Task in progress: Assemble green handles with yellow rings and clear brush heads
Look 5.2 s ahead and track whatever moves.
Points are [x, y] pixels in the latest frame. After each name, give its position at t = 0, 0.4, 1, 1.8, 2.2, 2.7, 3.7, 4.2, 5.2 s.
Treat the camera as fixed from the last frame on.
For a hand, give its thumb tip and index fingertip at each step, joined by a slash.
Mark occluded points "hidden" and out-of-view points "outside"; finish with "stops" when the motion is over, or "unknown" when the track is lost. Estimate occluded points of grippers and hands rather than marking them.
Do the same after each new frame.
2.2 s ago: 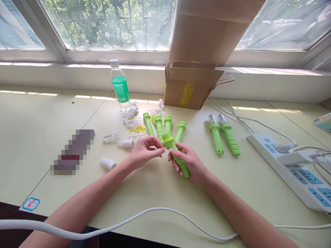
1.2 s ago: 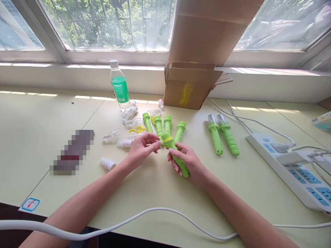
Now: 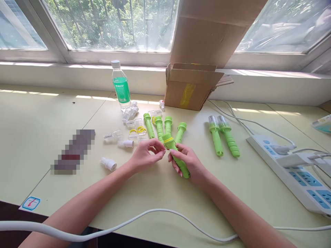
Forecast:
green handle with yellow ring: [176, 156] [176, 156] [176, 155] [176, 156] [176, 156] [176, 155] [175, 150] [170, 149] [166, 156]
white socket insert: [126, 144] [126, 144] [126, 144] [126, 144] [119, 145] [128, 144] [152, 142] [151, 145] [149, 150]
left hand: [167, 152]/[166, 152] [163, 152]/[166, 152] [155, 142]/[156, 140] [144, 142]/[142, 138] [144, 144]/[140, 138] unknown
right hand: [171, 150]/[171, 153] [171, 150]/[170, 152] [171, 150]/[170, 152] [171, 150]/[170, 152] [171, 151]/[171, 153] [171, 151]/[171, 152] [172, 150]/[170, 153] [168, 155]/[163, 147] [168, 160]/[162, 152]

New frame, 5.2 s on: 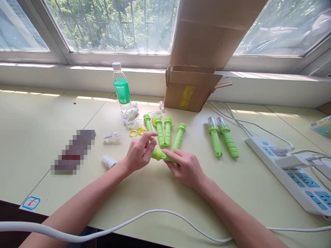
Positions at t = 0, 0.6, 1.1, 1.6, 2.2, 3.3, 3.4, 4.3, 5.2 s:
green handle with yellow ring: [165, 156] [168, 152] [170, 149] [176, 147] [177, 147] [169, 150] [169, 150] [167, 156] [168, 152]
white socket insert: [148, 151] [149, 142] [154, 136] [166, 129] [168, 129] [154, 138] [154, 138] [150, 147] [151, 141]
left hand: [154, 144]/[157, 138] [151, 134]/[149, 134] [158, 138]/[156, 132] [152, 140]/[155, 129] [149, 139]/[148, 129] [145, 126]/[142, 124] [145, 126]/[142, 125] [156, 139]/[152, 134] [156, 136]/[148, 128]
right hand: [167, 161]/[162, 153] [169, 156]/[169, 150] [171, 155]/[170, 150] [177, 150]/[173, 154] [178, 149]/[175, 153] [170, 156]/[168, 149] [170, 156]/[168, 150] [167, 160]/[165, 153] [168, 157]/[168, 148]

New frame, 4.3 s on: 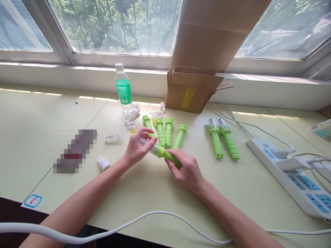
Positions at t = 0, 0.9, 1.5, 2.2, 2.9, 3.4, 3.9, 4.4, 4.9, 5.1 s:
green handle with yellow ring: [169, 156] [169, 152] [170, 151] [169, 151] [172, 150] [171, 151] [173, 150] [171, 151] [168, 150] [171, 152]
white socket insert: [152, 147] [152, 141] [153, 138] [153, 137] [157, 136] [155, 136] [156, 134] [154, 137] stops
clear plastic head cover: [148, 145] [148, 138] [150, 136] [150, 135] [153, 133] [153, 133] [154, 131] [151, 135] stops
left hand: [158, 139]/[154, 134] [157, 137]/[149, 128] [157, 137]/[149, 127] [157, 137]/[150, 127] [157, 134]/[154, 132] [157, 134]/[151, 133] [157, 134]/[155, 132] stops
right hand: [168, 160]/[166, 153] [169, 158]/[169, 149] [170, 156]/[170, 151] [172, 154]/[170, 154] [171, 155]/[172, 149] [170, 156]/[169, 150] [171, 155]/[172, 150] [169, 155]/[168, 154] [169, 154]/[168, 156] [170, 156]/[170, 151]

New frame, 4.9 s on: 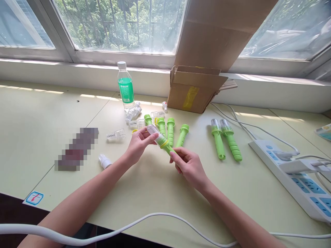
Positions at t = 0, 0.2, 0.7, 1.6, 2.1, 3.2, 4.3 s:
green handle with yellow ring: [170, 150] [173, 152] [173, 153] [173, 150] [170, 157] stops
right hand: [171, 154]/[170, 156] [172, 157]/[172, 151] [171, 158]/[170, 152] [173, 156]/[172, 146] [170, 156]/[167, 164] [171, 157]/[166, 163] [170, 157]/[163, 157]

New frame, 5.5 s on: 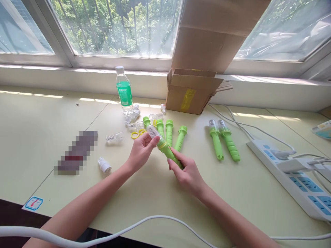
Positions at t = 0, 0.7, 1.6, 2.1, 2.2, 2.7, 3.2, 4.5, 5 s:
green handle with yellow ring: [170, 154] [197, 135] [203, 140] [205, 141] [206, 141] [204, 139] [207, 145] stops
white socket insert: [156, 135] [193, 120] [200, 128] [202, 127] stops
clear plastic head cover: [154, 133] [192, 118] [199, 126] [202, 125] stops
left hand: [159, 137]/[162, 137] [154, 146]/[154, 141] [153, 147]/[152, 141] [154, 146]/[151, 141] [154, 146]/[151, 141] [153, 146]/[150, 140] [153, 146]/[150, 141] [153, 146]/[149, 133] [153, 145]/[149, 132]
right hand: [169, 160]/[165, 149] [198, 144]/[198, 130] [203, 151]/[200, 137] [203, 149]/[202, 136] [203, 147]/[203, 136] [196, 145]/[196, 133] [187, 149]/[180, 141] [183, 150]/[180, 144] [186, 150]/[180, 144]

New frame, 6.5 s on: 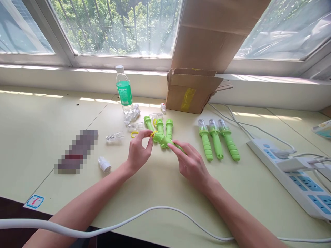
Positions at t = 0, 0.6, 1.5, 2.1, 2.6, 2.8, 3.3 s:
left hand: [152, 139]/[153, 134] [157, 141]/[155, 133] [158, 139]/[153, 129] [158, 139]/[153, 130] [161, 141]/[156, 134] stops

